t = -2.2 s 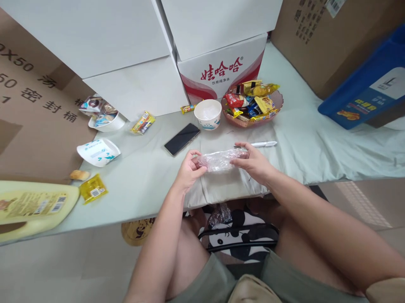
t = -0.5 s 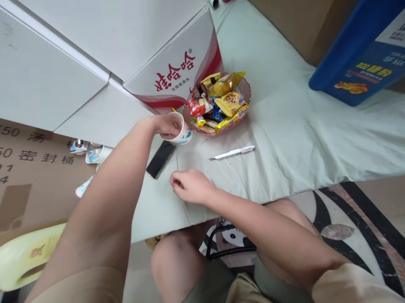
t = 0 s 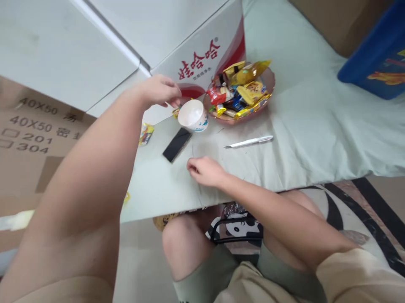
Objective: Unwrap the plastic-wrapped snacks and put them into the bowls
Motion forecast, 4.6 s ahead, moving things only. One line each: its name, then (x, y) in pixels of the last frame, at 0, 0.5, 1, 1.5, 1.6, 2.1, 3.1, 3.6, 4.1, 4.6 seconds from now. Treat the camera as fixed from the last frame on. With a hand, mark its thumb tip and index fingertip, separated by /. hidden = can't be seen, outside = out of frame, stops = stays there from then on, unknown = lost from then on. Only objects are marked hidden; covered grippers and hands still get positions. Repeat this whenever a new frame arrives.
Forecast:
bunch of yellow snack bars: (146, 134) (146, 134) (146, 134) (146, 134) (148, 132) (148, 144) (187, 151) (198, 158) (205, 159) (207, 155)
clear plastic wrap: (146, 134) (146, 134) (146, 134) (146, 134) (148, 132) (149, 144) (187, 148) (201, 149) (205, 160) (207, 155)
right hand: (193, 171)/(189, 173) (200, 186)/(200, 187) (199, 187)/(199, 189) (193, 187)/(195, 190) (193, 187)/(195, 190) (193, 188)/(193, 191) (198, 170)/(196, 171) (201, 164)/(204, 147) (201, 164)/(194, 155) (202, 155)/(201, 154)

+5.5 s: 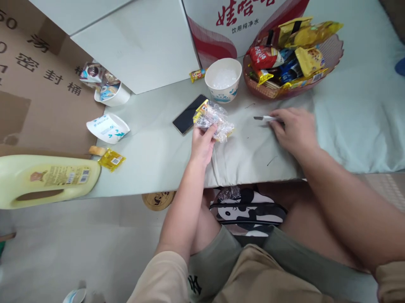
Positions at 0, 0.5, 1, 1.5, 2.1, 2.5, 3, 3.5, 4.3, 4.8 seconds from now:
bunch of yellow snack bars: (213, 120) (210, 119) (225, 130) (222, 130) (226, 135) (238, 126) (290, 59) (292, 62) (290, 68) (290, 68)
clear plastic wrap: (215, 121) (212, 118) (219, 120) (216, 121) (224, 135) (218, 141) (226, 148) (228, 146) (227, 140) (231, 136)
white pen-shaped knife: (273, 120) (242, 135) (266, 121) stops
left hand: (218, 122)/(207, 113) (214, 118)/(205, 114) (205, 117)/(205, 125) (203, 127)/(193, 117) (215, 133)/(212, 136) (203, 125)/(200, 128) (193, 129)/(191, 131) (196, 128)/(193, 131) (196, 118)/(198, 121) (193, 122)/(190, 126)
right hand: (269, 121)/(266, 119) (237, 130)/(244, 127) (244, 134)/(240, 133) (248, 138)/(239, 130) (230, 147)/(228, 129) (234, 136)/(234, 122) (293, 58)/(276, 65) (288, 71)/(324, 42) (241, 122)/(245, 127) (269, 105)/(266, 104)

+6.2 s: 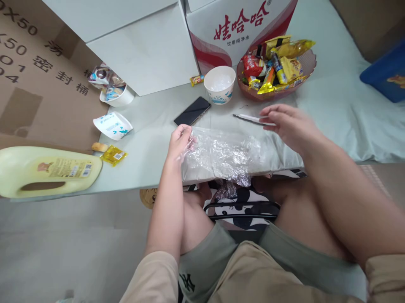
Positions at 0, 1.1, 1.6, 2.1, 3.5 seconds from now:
clear plastic wrap: (221, 155) (218, 134) (218, 145) (222, 131) (224, 129)
left hand: (194, 123)/(191, 132) (215, 132)/(213, 130) (212, 131)/(207, 140) (212, 135)/(210, 130) (228, 130)/(225, 122)
right hand: (260, 119)/(261, 118) (225, 127)/(224, 126) (231, 126)/(234, 135) (227, 131)/(229, 111) (225, 129)/(226, 131)

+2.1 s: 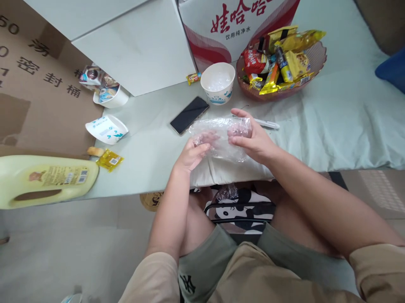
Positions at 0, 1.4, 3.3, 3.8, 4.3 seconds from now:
clear plastic wrap: (221, 137) (223, 134) (217, 76) (216, 78) (214, 79)
left hand: (210, 142)/(208, 135) (227, 137)/(224, 125) (221, 69)/(216, 71) unknown
right hand: (226, 139)/(228, 114) (224, 136)/(225, 137) (239, 120)/(228, 120) (235, 123)/(225, 126) (245, 111)/(235, 114)

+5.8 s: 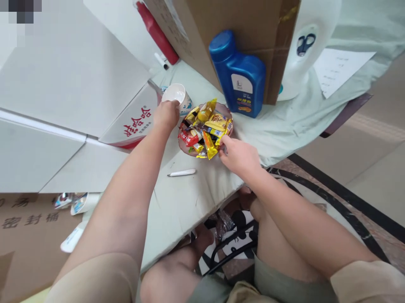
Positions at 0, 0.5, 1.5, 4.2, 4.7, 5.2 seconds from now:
pink bowl of snacks: (205, 130) (205, 130) (198, 95) hidden hidden hidden
white paper cup with blue print: (72, 239) (72, 239) (72, 239) (83, 228) (93, 248) (98, 257)
white plastic dish: (85, 205) (85, 205) (85, 205) (84, 208) (92, 220) (98, 221)
wrapped white and brown snack: (63, 201) (63, 201) (63, 201) (63, 201) (89, 208) (90, 205)
wrapped blue snack: hidden hidden (61, 220) hidden hidden (114, 207)
wrapped pink snack: hidden hidden hidden (80, 206) (96, 214) (101, 210)
left hand: (176, 111)/(180, 110) (168, 129)/(170, 124) (175, 202)/(178, 199) (150, 229)/(155, 213) (142, 230)/(140, 238) (154, 230)/(150, 234)
right hand: (221, 151)/(219, 146) (216, 155)/(216, 143) (199, 128)/(206, 117) (100, 220)/(100, 214) (107, 230)/(109, 231) (108, 232)/(113, 234)

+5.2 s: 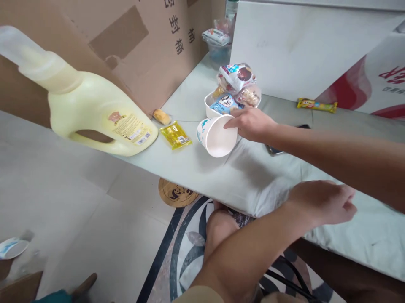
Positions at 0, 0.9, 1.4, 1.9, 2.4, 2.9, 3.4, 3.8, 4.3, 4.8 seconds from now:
white pen-shaped knife: (373, 185) (373, 185) (373, 185) (373, 185) (373, 185) (370, 188) (365, 192) stops
white paper cup with blue print: (217, 136) (236, 129) (355, 2) outside (369, 168) (374, 173) stops
white plastic dish: (232, 102) (239, 95) (247, 42) outside outside stops
wrapped white and brown snack: (237, 76) (251, 63) (251, 78) (251, 90) stops
wrapped blue snack: (225, 104) (232, 92) (276, 101) stops
wrapped pink snack: (249, 96) (262, 91) (249, 115) (249, 115) (249, 115) (249, 115) (249, 115) (249, 115) (251, 115) (271, 132)
wrapped brown snack: (220, 88) (228, 80) (217, 109) stops
left hand: (346, 205)/(340, 204) (360, 208)/(355, 212) (345, 203)/(346, 202) (350, 202)/(350, 204) (321, 176)/(327, 166) (303, 186)/(298, 162) (305, 192)/(295, 175) (299, 186)/(291, 174) (260, 136)/(258, 116) (280, 149)/(278, 143)
right hand: (238, 125)/(224, 129) (255, 121)/(238, 124) (303, 30)/outside outside (395, 208)/(390, 186) (391, 223)/(378, 205) (397, 225)/(383, 207) stops

